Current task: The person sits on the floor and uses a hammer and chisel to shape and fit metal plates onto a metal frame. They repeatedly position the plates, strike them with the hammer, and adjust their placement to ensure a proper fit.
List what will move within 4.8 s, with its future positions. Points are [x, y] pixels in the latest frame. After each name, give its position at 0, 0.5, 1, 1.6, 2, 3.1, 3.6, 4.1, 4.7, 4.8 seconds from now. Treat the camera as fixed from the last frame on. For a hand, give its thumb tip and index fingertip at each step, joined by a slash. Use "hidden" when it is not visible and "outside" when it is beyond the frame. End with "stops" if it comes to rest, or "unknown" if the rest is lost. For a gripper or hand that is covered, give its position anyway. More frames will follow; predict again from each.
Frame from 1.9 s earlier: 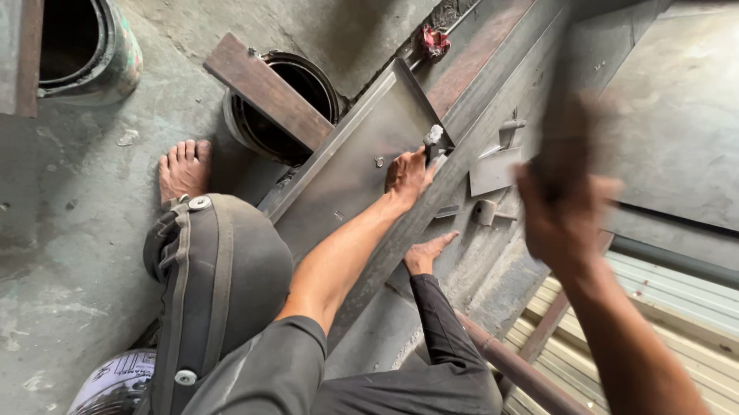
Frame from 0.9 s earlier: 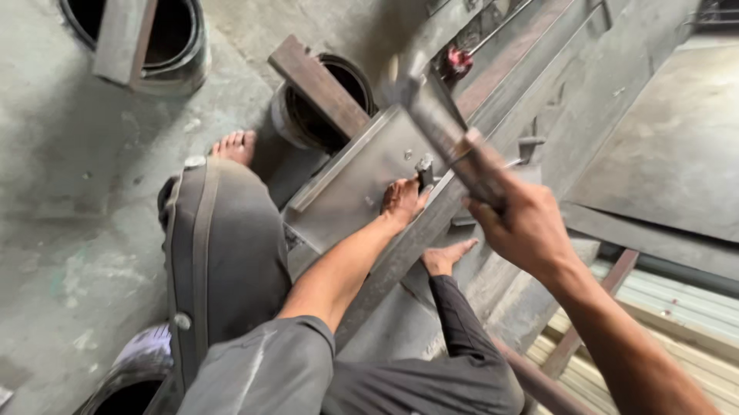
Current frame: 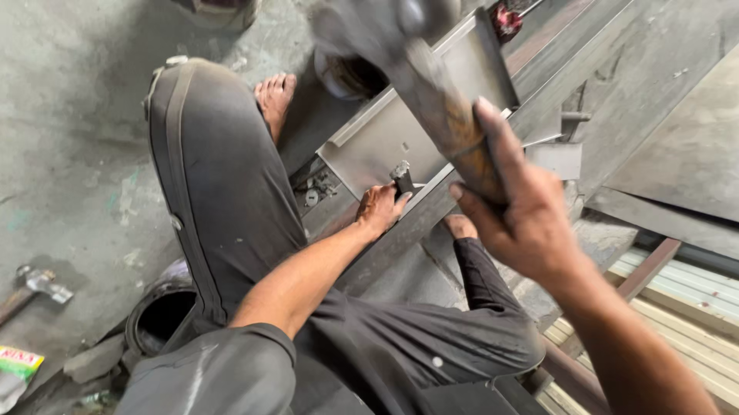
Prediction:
ball-peen hammer with wooden handle: [448, 121] [453, 187] [451, 272] [409, 251] [423, 244] [414, 260] [397, 258] [503, 267] [484, 152] [472, 176]
wide flared steel chisel: [402, 184] [404, 178] [446, 136] [424, 104] [427, 137] [403, 178] [401, 176] [401, 152] [404, 178] [413, 174]
left hand: [413, 193]/[403, 188] [408, 194]/[392, 196] [455, 149]/[430, 133] [431, 72]/[422, 97] [446, 142]/[430, 142] [410, 190]/[398, 179] [404, 188]/[395, 173] [410, 142]/[392, 141] [419, 179]/[405, 179] [424, 179]/[412, 180]
right hand: [467, 192]/[484, 116] [468, 231]/[461, 171] [445, 260]/[450, 267] [409, 243]/[418, 247] [430, 221]/[430, 226] [423, 245]/[423, 246] [395, 251]/[404, 264] [506, 261]/[517, 251] [477, 197]/[491, 130] [459, 194]/[456, 136]

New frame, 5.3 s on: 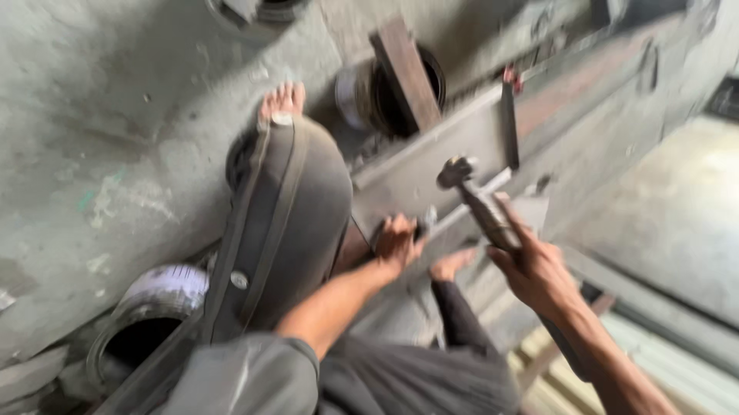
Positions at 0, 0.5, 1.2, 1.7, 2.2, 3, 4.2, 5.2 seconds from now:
ball-peen hammer with wooden handle: [499, 233] [486, 248] [696, 336] [577, 218] [545, 230] [556, 258] [484, 320] [507, 318]
wide flared steel chisel: [418, 231] [425, 239] [444, 204] [458, 206] [472, 191] [496, 176] [449, 185] [410, 219]
left hand: [428, 238]/[418, 229] [432, 239]/[419, 234] [454, 212]/[439, 201] [464, 213]/[450, 204] [479, 197]/[465, 189] [498, 189]/[488, 182] [441, 211]/[478, 192] [422, 219]/[408, 218]
right hand: [505, 251]/[513, 203] [481, 269]/[483, 221] [606, 314]/[671, 275] [556, 235]/[603, 182] [554, 242]/[567, 202] [542, 265]/[571, 238] [490, 314]/[498, 304] [488, 326]/[535, 298]

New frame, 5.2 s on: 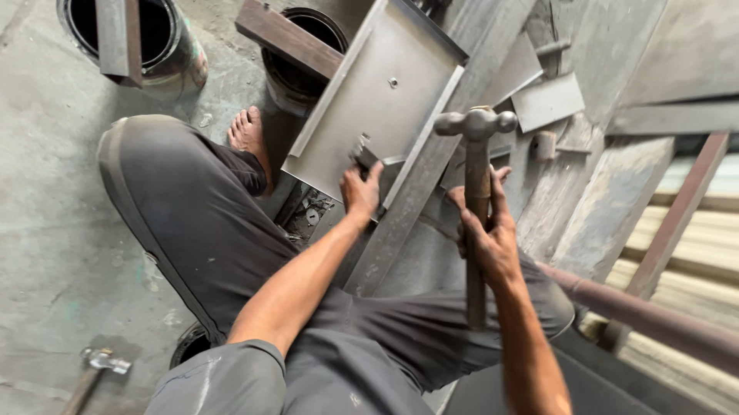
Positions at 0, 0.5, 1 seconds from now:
ball-peen hammer with wooden handle: [477, 196] [413, 173] [425, 188]
wide flared steel chisel: [372, 165] [377, 181] [386, 191]
left hand: [379, 159]/[371, 166] [388, 182]/[375, 180] [392, 186]/[382, 184]
right hand: [462, 212]/[494, 164] [407, 185]/[396, 124] [428, 208]/[418, 153]

